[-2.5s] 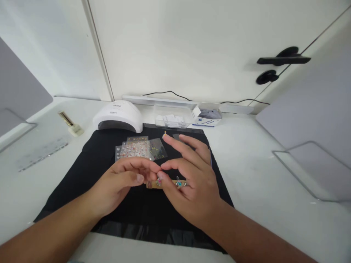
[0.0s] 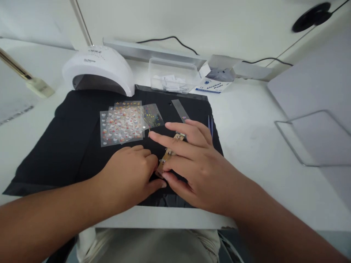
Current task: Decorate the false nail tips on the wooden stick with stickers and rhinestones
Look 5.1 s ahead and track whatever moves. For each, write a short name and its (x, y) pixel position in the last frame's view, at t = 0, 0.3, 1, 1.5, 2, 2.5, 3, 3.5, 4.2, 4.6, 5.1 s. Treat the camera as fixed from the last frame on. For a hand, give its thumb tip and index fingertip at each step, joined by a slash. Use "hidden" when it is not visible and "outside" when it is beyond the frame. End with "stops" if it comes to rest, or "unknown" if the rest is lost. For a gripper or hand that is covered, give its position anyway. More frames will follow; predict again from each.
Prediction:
tiny yellow nail sticker: (150, 131) (147, 135) (154, 136) (153, 136) (154, 136) (155, 139) (158, 139) (155, 140) (160, 139) (160, 138) (158, 137)
left hand: (159, 174)/(150, 175) (159, 181)/(153, 177) (159, 177)/(157, 176) (155, 175)/(157, 177) (160, 172)/(158, 177) (161, 172)/(160, 175) (162, 169)/(158, 175) (162, 170)/(160, 174) (163, 171)/(159, 177) (162, 171)/(157, 178) (162, 169)/(161, 176)
right hand: (164, 167)/(166, 174) (163, 169)/(164, 175) (170, 172)/(165, 173) (167, 174)/(166, 174) (168, 173)/(166, 173) (167, 174)/(165, 174) (171, 171)/(167, 174) (168, 172)/(167, 176) (176, 183)/(168, 177) (176, 180)/(167, 175) (168, 174)/(167, 175)

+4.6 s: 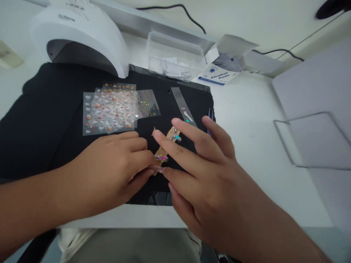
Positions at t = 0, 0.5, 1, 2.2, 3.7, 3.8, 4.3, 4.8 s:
wooden stick with false nail tips: (165, 151) (165, 151) (167, 147) (166, 160) stops
tiny yellow nail sticker: (155, 129) (153, 127) (145, 133) hidden hidden hidden (159, 161) (159, 172)
left hand: (154, 166)/(148, 174) (154, 165)/(153, 171) (156, 168)/(153, 170) (157, 153)/(159, 150) (155, 156)/(151, 164) (158, 155)/(152, 168) (146, 155)/(146, 170) (146, 165)/(147, 180)
right hand: (169, 178)/(159, 170) (161, 170)/(159, 170) (161, 176)/(155, 171) (184, 166)/(204, 150) (175, 172)/(193, 163) (173, 172)/(190, 165) (176, 176)/(193, 169) (173, 184)/(168, 168)

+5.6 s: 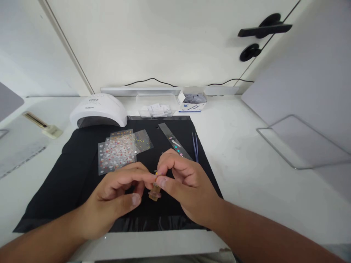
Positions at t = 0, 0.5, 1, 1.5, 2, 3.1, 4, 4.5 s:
tiny yellow nail sticker: (156, 173) (154, 185) (152, 196) (152, 194) (152, 185) hidden hidden hidden
left hand: (143, 194)/(160, 181) (145, 197)/(161, 189) (148, 199)/(156, 197) (145, 193)/(149, 198) (144, 187)/(149, 186) (146, 194)/(146, 202) (137, 184)/(137, 200) (140, 178)/(147, 178)
right hand: (156, 178)/(161, 182) (153, 197)/(161, 200) (153, 200)/(160, 204) (157, 197)/(160, 198) (151, 189)/(157, 194) (152, 190)/(160, 202) (157, 190)/(163, 208) (161, 181)/(163, 167)

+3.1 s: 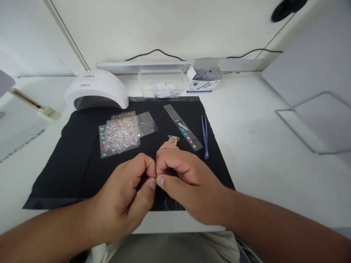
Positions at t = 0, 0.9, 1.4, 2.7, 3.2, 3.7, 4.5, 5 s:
wooden stick with false nail tips: (172, 142) (172, 142) (172, 142) (172, 142) (172, 142) (169, 159) (166, 159) (165, 158)
tiny yellow nail sticker: hidden hidden hidden (199, 122) (185, 139) (181, 140) (174, 142) (174, 139)
left hand: (153, 178)/(154, 186) (144, 168)/(145, 185) (147, 161)/(156, 162) (142, 162)/(151, 150) (153, 162)/(161, 160) (157, 160)/(167, 158) (161, 157)/(169, 161) (162, 154)/(170, 159)
right hand: (160, 174)/(171, 187) (167, 174)/(175, 193) (172, 165)/(175, 149) (181, 145)/(193, 132) (182, 157)/(184, 144) (178, 158)/(177, 146) (178, 154)/(171, 144) (176, 153)/(171, 143)

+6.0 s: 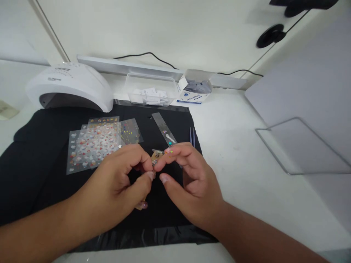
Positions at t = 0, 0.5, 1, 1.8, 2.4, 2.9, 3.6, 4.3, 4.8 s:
wooden stick with false nail tips: (150, 178) (150, 178) (150, 178) (150, 178) (150, 178) (150, 178) (150, 178) (142, 181) (144, 179)
tiny yellow nail sticker: (171, 151) (170, 155) (173, 161) (172, 157) (170, 159) (170, 158) (164, 159) (145, 160) (146, 154)
left hand: (151, 172)/(149, 179) (150, 177)/(150, 184) (147, 172)/(147, 184) (155, 171)/(152, 178) (150, 172)/(152, 181) (143, 173)/(157, 188) (138, 173)/(148, 179) (134, 178)/(141, 173) (135, 178)/(137, 169)
right hand: (166, 173)/(166, 157) (163, 173)/(165, 161) (168, 182)/(166, 168) (166, 175)/(168, 166) (163, 174)/(166, 167) (163, 172)/(165, 163) (162, 176)/(161, 169) (156, 173)/(145, 170) (159, 172)/(144, 159)

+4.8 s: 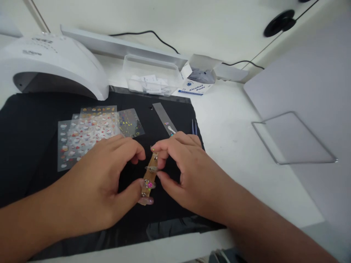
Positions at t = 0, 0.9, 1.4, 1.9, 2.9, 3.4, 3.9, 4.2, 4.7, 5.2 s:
wooden stick with false nail tips: (150, 175) (154, 172) (154, 174) (153, 173) (153, 173) (153, 174) (153, 174) (157, 176) (156, 181) (156, 181)
tiny yellow nail sticker: (152, 148) (152, 146) hidden hidden hidden hidden hidden (185, 136) (177, 166) (165, 172)
left hand: (140, 175)/(142, 165) (146, 185)/(153, 188) (147, 181)/(153, 184) (147, 172)/(149, 177) (149, 166)/(148, 176) (147, 166)/(150, 174) (148, 166)/(150, 175) (147, 165)/(156, 168) (154, 167)/(165, 154) (159, 163)/(157, 175)
right hand: (165, 167)/(150, 154) (175, 176)/(151, 153) (174, 176)/(150, 151) (173, 177)/(150, 152) (181, 181)/(150, 156) (182, 181)/(155, 154) (184, 183)/(153, 157) (207, 174)/(180, 141) (213, 204)/(175, 171) (197, 194)/(167, 189)

